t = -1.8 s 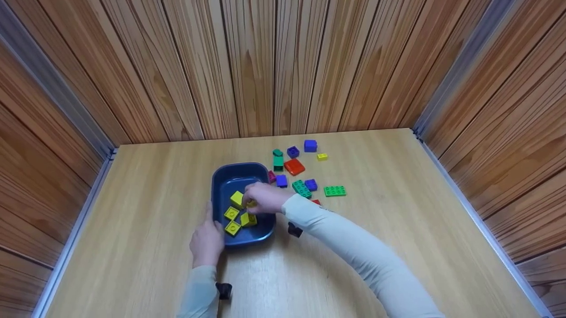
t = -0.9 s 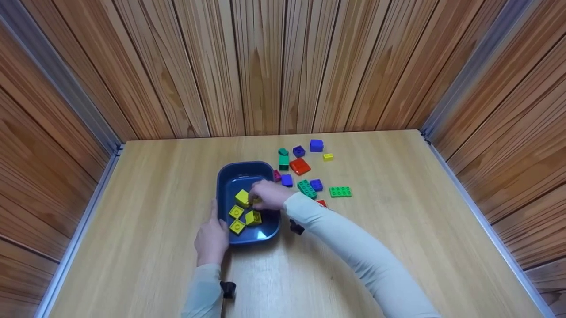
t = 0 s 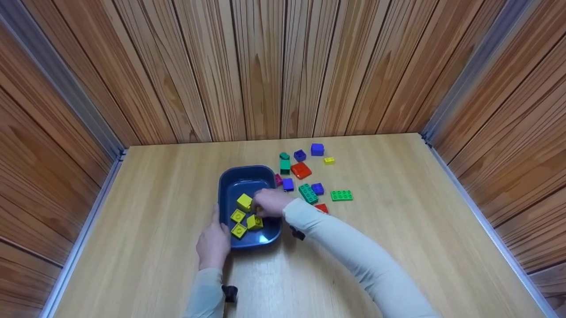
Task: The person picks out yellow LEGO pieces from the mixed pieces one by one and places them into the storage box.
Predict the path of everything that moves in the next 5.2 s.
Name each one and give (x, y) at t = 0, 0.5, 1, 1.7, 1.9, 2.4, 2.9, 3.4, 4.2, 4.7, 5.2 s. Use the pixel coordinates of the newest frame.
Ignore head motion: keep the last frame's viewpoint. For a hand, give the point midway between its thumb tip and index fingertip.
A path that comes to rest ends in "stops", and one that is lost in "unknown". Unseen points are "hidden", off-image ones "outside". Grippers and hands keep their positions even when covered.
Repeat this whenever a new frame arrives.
right hand: (258, 214) (258, 214) (258, 213) (262, 204) (265, 198) (277, 183) (296, 174) (313, 171) (333, 168) stops

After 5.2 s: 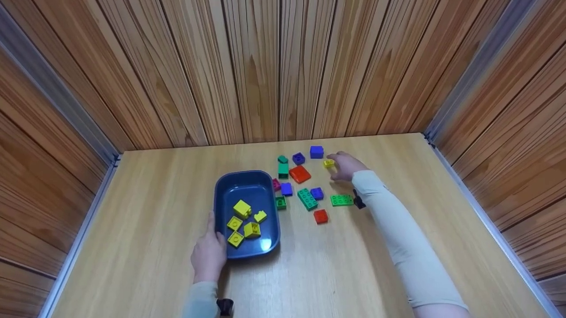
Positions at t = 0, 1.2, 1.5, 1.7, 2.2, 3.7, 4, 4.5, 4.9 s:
small yellow LEGO brick: (329, 163) (327, 164) (327, 163) (327, 164) (329, 166) (329, 175) (329, 176) (325, 176) (319, 175)
right hand: (333, 169) (326, 167) (327, 169) (328, 170) (328, 172) (330, 180) (329, 180) (327, 180) (320, 178)

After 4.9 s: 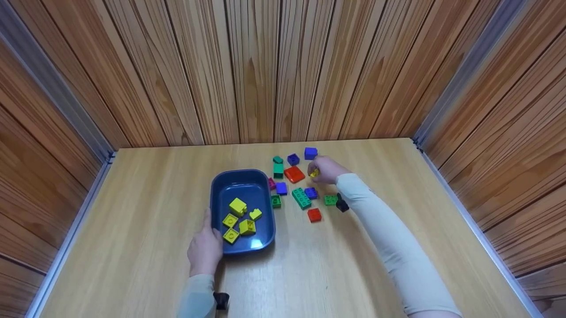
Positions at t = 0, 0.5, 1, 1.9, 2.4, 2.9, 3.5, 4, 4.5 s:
small yellow LEGO brick: (314, 174) (304, 174) (297, 174) (257, 176) (240, 186) (230, 195) (225, 204) stops
right hand: (314, 178) (305, 177) (298, 178) (256, 182) (239, 193) (231, 201) (227, 209) stops

